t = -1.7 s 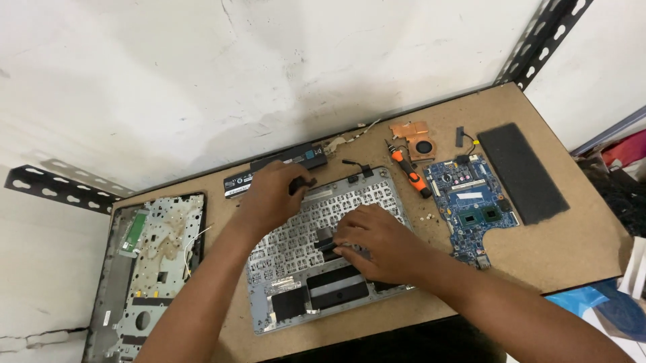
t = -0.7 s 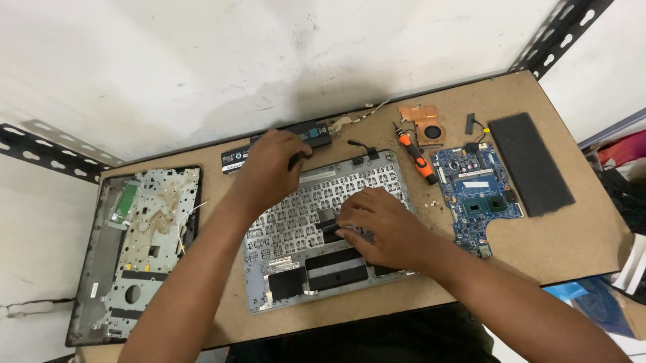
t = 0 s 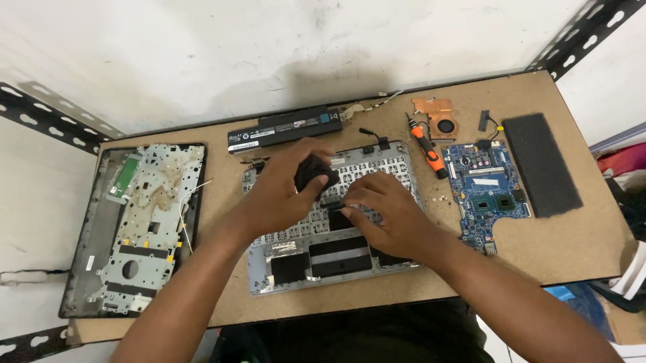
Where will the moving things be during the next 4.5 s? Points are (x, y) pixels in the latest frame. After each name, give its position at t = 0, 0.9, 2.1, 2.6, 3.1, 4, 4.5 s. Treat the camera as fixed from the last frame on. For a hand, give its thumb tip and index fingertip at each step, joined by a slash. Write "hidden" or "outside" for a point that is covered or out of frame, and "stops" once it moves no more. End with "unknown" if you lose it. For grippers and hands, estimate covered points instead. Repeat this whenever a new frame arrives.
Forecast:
small black foam wipe: (314, 173) (332, 183) (350, 206) (334, 198) (344, 194) (337, 184) (326, 184)
left hand: (325, 176)/(336, 155) (339, 197)/(351, 162) (353, 221)/(354, 193) (343, 216)/(357, 204) (335, 210)/(344, 205) (331, 200)/(340, 201) (330, 199)/(332, 193)
right hand: (345, 208)/(339, 207) (345, 196)/(343, 196) (363, 211)/(361, 188) (367, 202)/(354, 187) (349, 206)/(349, 195) (341, 205)/(350, 207) (345, 202)/(346, 208)

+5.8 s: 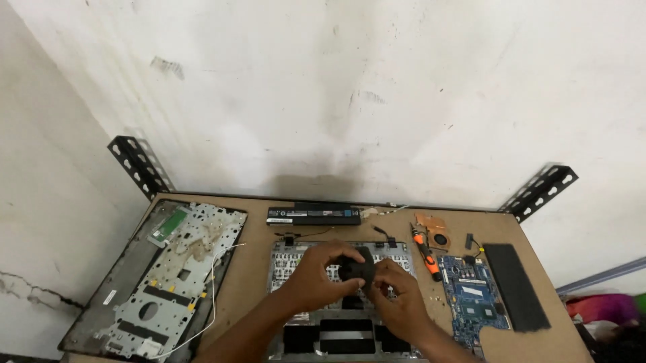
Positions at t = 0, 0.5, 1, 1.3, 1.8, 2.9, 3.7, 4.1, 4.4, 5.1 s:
small black foam wipe: (357, 268) (354, 270) (353, 269) (354, 267) (354, 266) (352, 262) (328, 250) (331, 255) (338, 255) (364, 267)
black keyboard ribbon cable: hidden (353, 293) (353, 293) (352, 292) (353, 292) (355, 290) (361, 279) (363, 278) (362, 277) (356, 294)
left hand: (362, 282)/(363, 263) (360, 277)/(362, 269) (363, 275)/(362, 262) (363, 275)/(362, 262) (362, 277)/(363, 262) (358, 274)/(358, 256) (335, 255)/(327, 253) (339, 261)/(335, 253) (344, 260)/(346, 250) (366, 265)/(371, 252)

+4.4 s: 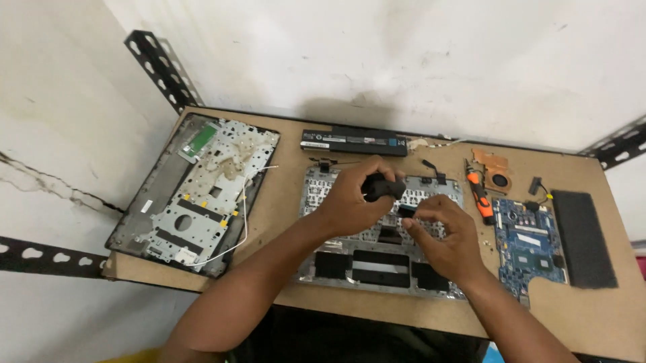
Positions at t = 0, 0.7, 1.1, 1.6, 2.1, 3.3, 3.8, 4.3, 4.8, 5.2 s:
small black foam wipe: (383, 187) (412, 203) (395, 210) (400, 195) (368, 166) (403, 201) (414, 196) (410, 199) (412, 199) (434, 186)
green touchpad board in metal frame: (200, 140) (200, 140) (200, 140) (200, 140) (200, 140) (200, 140) (202, 136) (202, 134) (188, 129) (255, 122)
black keyboard ribbon cable: (404, 214) (395, 231) (394, 232) (394, 227) (397, 212) (392, 231) stops
left hand: (389, 193)/(393, 182) (416, 201)/(423, 188) (397, 220)/(400, 210) (408, 202)/(411, 193) (371, 173)/(385, 157) (290, 156)/(284, 145) (196, 152)/(196, 136) (196, 148)/(188, 133) (174, 133)/(167, 118) (242, 128)/(230, 108)
right hand: (404, 216)/(410, 222) (410, 214)/(411, 215) (402, 221)/(402, 217) (405, 216)/(407, 220) (408, 213)/(409, 211) (414, 200)/(414, 190) (422, 203)/(425, 194) (417, 200)/(424, 194) (417, 202)/(424, 196) (440, 184)/(434, 179)

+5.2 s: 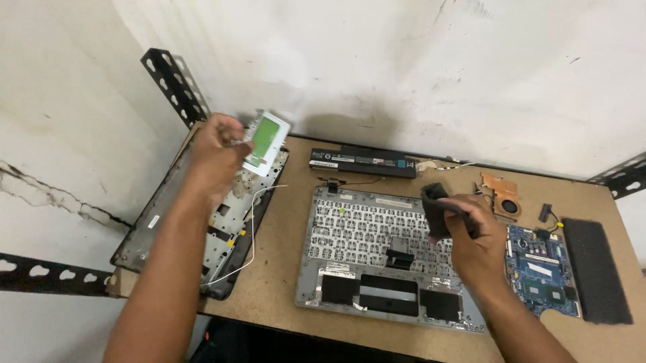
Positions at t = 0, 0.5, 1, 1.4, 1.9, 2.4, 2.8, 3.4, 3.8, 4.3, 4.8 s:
small black foam wipe: (442, 211) (449, 220) (442, 214) (426, 216) (441, 204) (446, 203) (452, 197) (437, 206) (448, 197) (443, 198) (454, 200)
green touchpad board in metal frame: (264, 141) (397, 179) (395, 190) (404, 196) (404, 200) (402, 197) (403, 200) (412, 204) (414, 204) (407, 199) (403, 206)
left hand: (251, 147)/(240, 126) (382, 182)/(388, 161) (378, 189)/(389, 175) (392, 200)/(401, 182) (391, 202)/(402, 182) (390, 197)/(397, 176) (391, 199)/(398, 180) (405, 201)/(408, 181) (412, 203)/(417, 181) (404, 193)/(408, 176) (401, 204)/(409, 179)
right hand: (448, 209)/(442, 204) (450, 212)/(438, 207) (452, 217)/(435, 208) (407, 217)/(416, 202) (423, 201)/(429, 186) (428, 197)/(435, 186) (436, 197)/(447, 183) (419, 205)/(432, 190) (430, 197)/(447, 182) (425, 199)/(439, 188) (438, 202)/(461, 186)

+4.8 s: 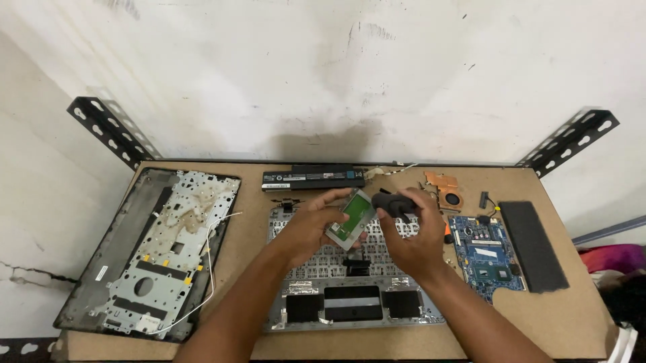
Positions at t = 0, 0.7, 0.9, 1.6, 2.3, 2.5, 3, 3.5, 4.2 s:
small black foam wipe: (395, 205) (391, 216) (395, 221) (381, 230) (389, 216) (383, 225) (379, 222) (379, 228) (391, 220)
green touchpad board in metal frame: (351, 218) (351, 208) (349, 205) (363, 202) (354, 204) (355, 203) (352, 201) stops
left hand: (349, 216)/(355, 191) (347, 204)/(349, 187) (345, 214)/(347, 186) (356, 221)/(359, 192) (352, 219)/(352, 187) (352, 218)/(348, 186) (347, 218)/(345, 184) (352, 214)/(344, 183) (346, 195)/(345, 189)
right hand: (382, 209)/(399, 191) (381, 211)/(379, 202) (385, 216)/(377, 205) (359, 221)/(361, 214) (376, 218)/(369, 204) (375, 224)/(355, 213) (370, 229)/(351, 221) (366, 236)/(351, 221) (386, 229)/(364, 220)

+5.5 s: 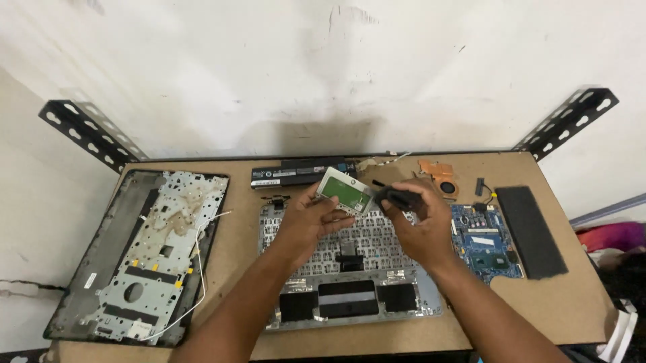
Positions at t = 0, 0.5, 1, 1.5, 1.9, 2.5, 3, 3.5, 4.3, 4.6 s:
small black foam wipe: (401, 199) (389, 208) (386, 209) (384, 212) (390, 212) (407, 199) (408, 211) (392, 217) (382, 215) (379, 211)
green touchpad board in metal frame: (345, 193) (350, 195) (347, 194) (347, 195) (350, 199) (351, 198) (355, 197) stops
left hand: (337, 199)/(337, 183) (339, 198)/(342, 184) (340, 207)/(341, 187) (341, 210)/(339, 186) (344, 214)/(343, 188) (341, 216)/(339, 194) (346, 219)/(348, 195) (347, 223)/(349, 192) (348, 225)/(350, 185) (349, 224)/(352, 185)
right hand: (384, 199)/(392, 185) (375, 212)/(389, 197) (374, 216)/(388, 197) (372, 218)/(387, 199) (370, 216)/(384, 202) (391, 196)/(402, 190) (388, 203)/(391, 200) (378, 214)/(375, 206) (370, 213)/(366, 211) (369, 210)/(360, 198)

